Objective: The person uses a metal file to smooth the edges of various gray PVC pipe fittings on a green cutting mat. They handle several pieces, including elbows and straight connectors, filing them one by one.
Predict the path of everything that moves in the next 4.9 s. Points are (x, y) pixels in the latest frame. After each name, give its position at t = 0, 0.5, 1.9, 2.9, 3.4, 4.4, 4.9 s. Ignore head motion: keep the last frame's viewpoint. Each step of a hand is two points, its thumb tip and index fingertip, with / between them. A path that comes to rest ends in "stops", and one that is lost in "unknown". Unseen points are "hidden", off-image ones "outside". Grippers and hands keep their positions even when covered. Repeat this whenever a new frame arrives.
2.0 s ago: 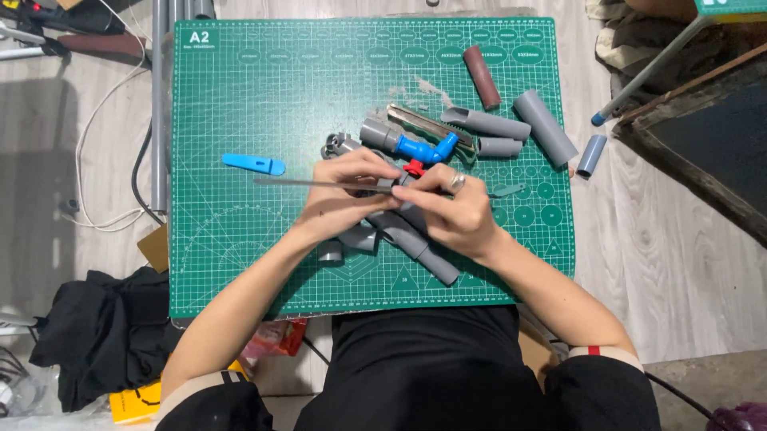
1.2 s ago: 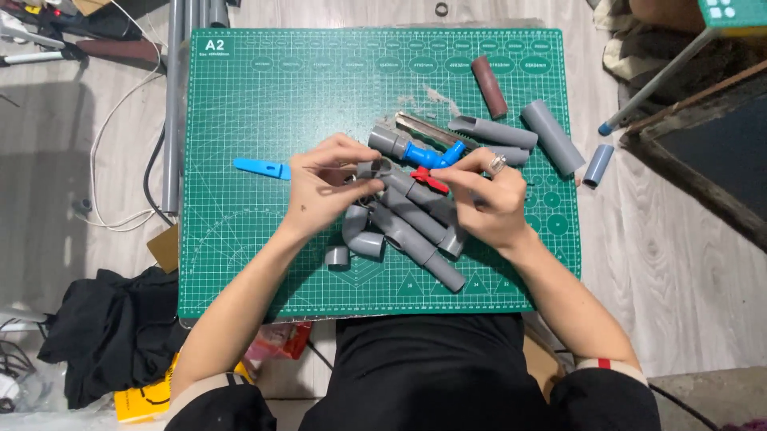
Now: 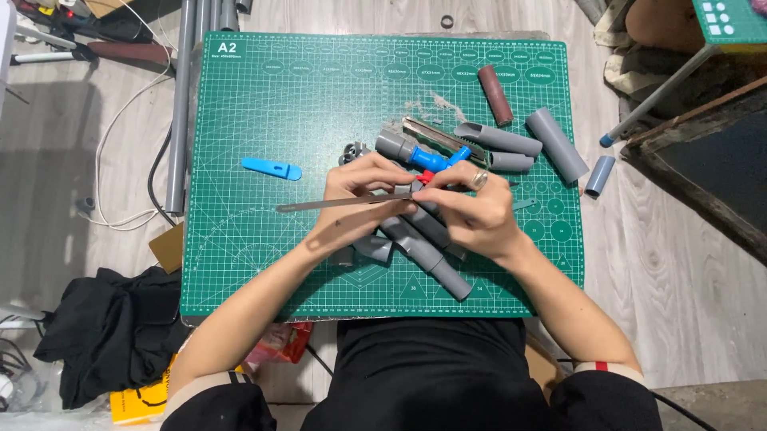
metal file with black handle: (393, 196) (405, 194) (405, 211) (434, 188) (409, 207) (414, 204) (424, 201)
right hand: (438, 184)/(416, 198) (445, 181)/(428, 191) (440, 180)/(426, 194) (468, 163)/(455, 175) (446, 182)/(432, 193) (455, 189)/(426, 201) (462, 175)/(437, 190)

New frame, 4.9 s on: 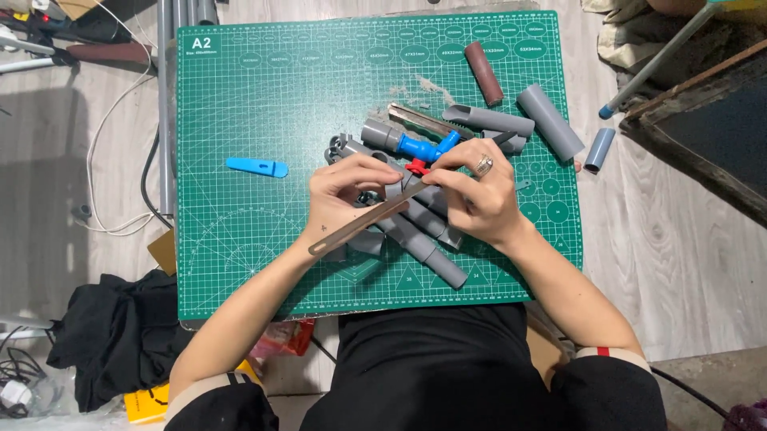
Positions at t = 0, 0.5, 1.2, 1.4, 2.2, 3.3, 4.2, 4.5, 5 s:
metal file with black handle: (411, 192) (415, 184) (409, 189) (386, 209) (395, 200) (416, 179) (399, 181) (397, 179) (399, 173)
short gray PVC ring: (398, 189) (389, 190) (391, 189) (398, 189) (397, 189) (386, 183) (387, 175) (385, 172) (385, 166)
left hand: (409, 202)/(400, 177) (402, 200)/(393, 175) (406, 202)/(397, 173) (408, 199)/(400, 176) (406, 201)/(401, 176) (400, 195)/(391, 169) (402, 189)/(394, 159) (397, 187)/(391, 155) (392, 178)/(389, 152)
right hand: (449, 162)/(424, 180) (452, 162)/(424, 175) (447, 167)/(418, 179) (427, 183)/(402, 197) (440, 173)/(407, 187) (458, 160)/(421, 166) (452, 168)/(416, 175) stops

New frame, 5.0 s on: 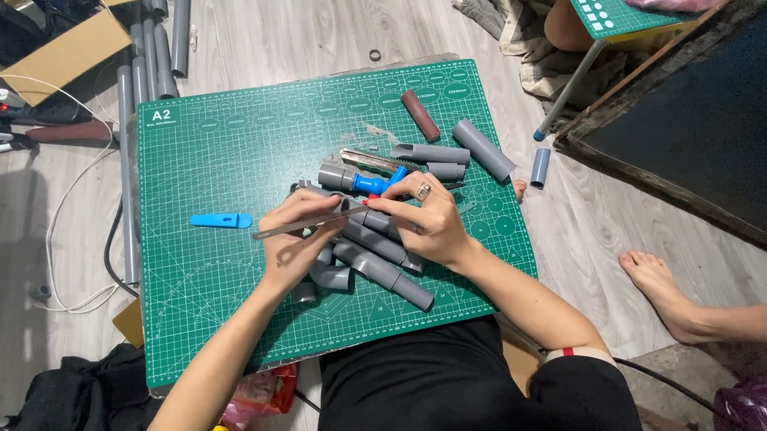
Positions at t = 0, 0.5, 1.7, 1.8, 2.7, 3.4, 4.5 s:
metal file with black handle: (351, 212) (367, 203) stops
short gray PVC ring: (339, 207) (334, 191) (328, 199) (329, 200) (334, 197) (331, 195) (340, 197)
left hand: (347, 218)/(341, 195) (345, 212)/(321, 181) (347, 220)/(325, 183) (348, 221)/(327, 186) (345, 217)/(326, 179) (343, 217)/(323, 184) (346, 216)/(334, 180)

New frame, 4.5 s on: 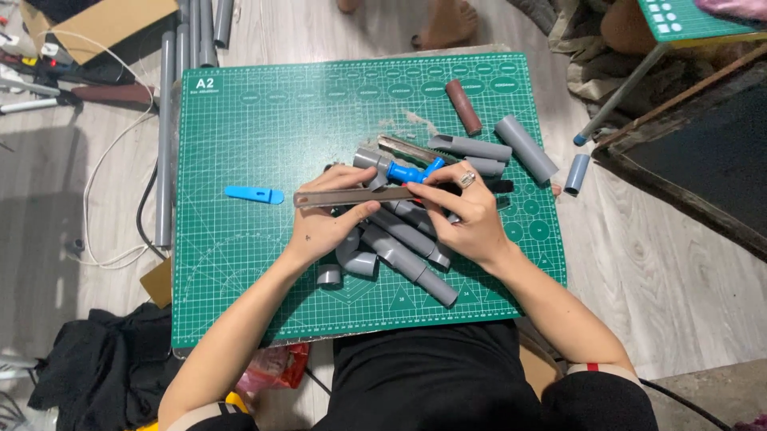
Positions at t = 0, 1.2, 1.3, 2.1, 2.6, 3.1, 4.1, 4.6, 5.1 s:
metal file with black handle: (404, 193) (406, 194) (406, 194) (404, 195) (405, 197) (402, 195) (410, 196) (415, 196) (471, 200)
left hand: (380, 202)/(372, 165) (377, 200)/(367, 164) (377, 199)/(367, 163) (377, 203)/(365, 165) (380, 206)/(368, 166) (379, 203)/(365, 165) (335, 160)/(332, 144) (280, 151)/(306, 142) (318, 112)/(385, 117)
right hand: (425, 191)/(409, 187) (423, 191)/(407, 187) (424, 191)/(408, 188) (424, 192)/(408, 191) (425, 194)/(409, 192) (422, 192)/(407, 190) (431, 199)/(424, 195) (431, 200)/(420, 197) (335, 210)/(337, 169)

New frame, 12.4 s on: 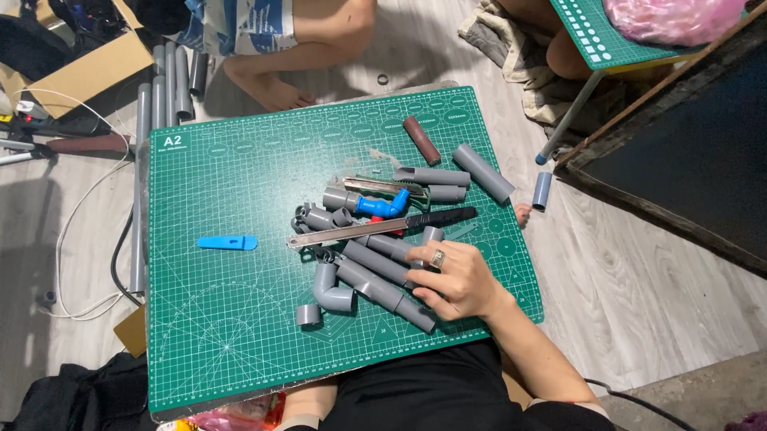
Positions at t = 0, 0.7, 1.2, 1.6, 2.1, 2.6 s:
right hand: (417, 293)/(411, 280) (416, 294)/(411, 281) (412, 290)/(409, 277) (424, 247)/(421, 232) (481, 398)/(440, 412) (454, 385)/outside

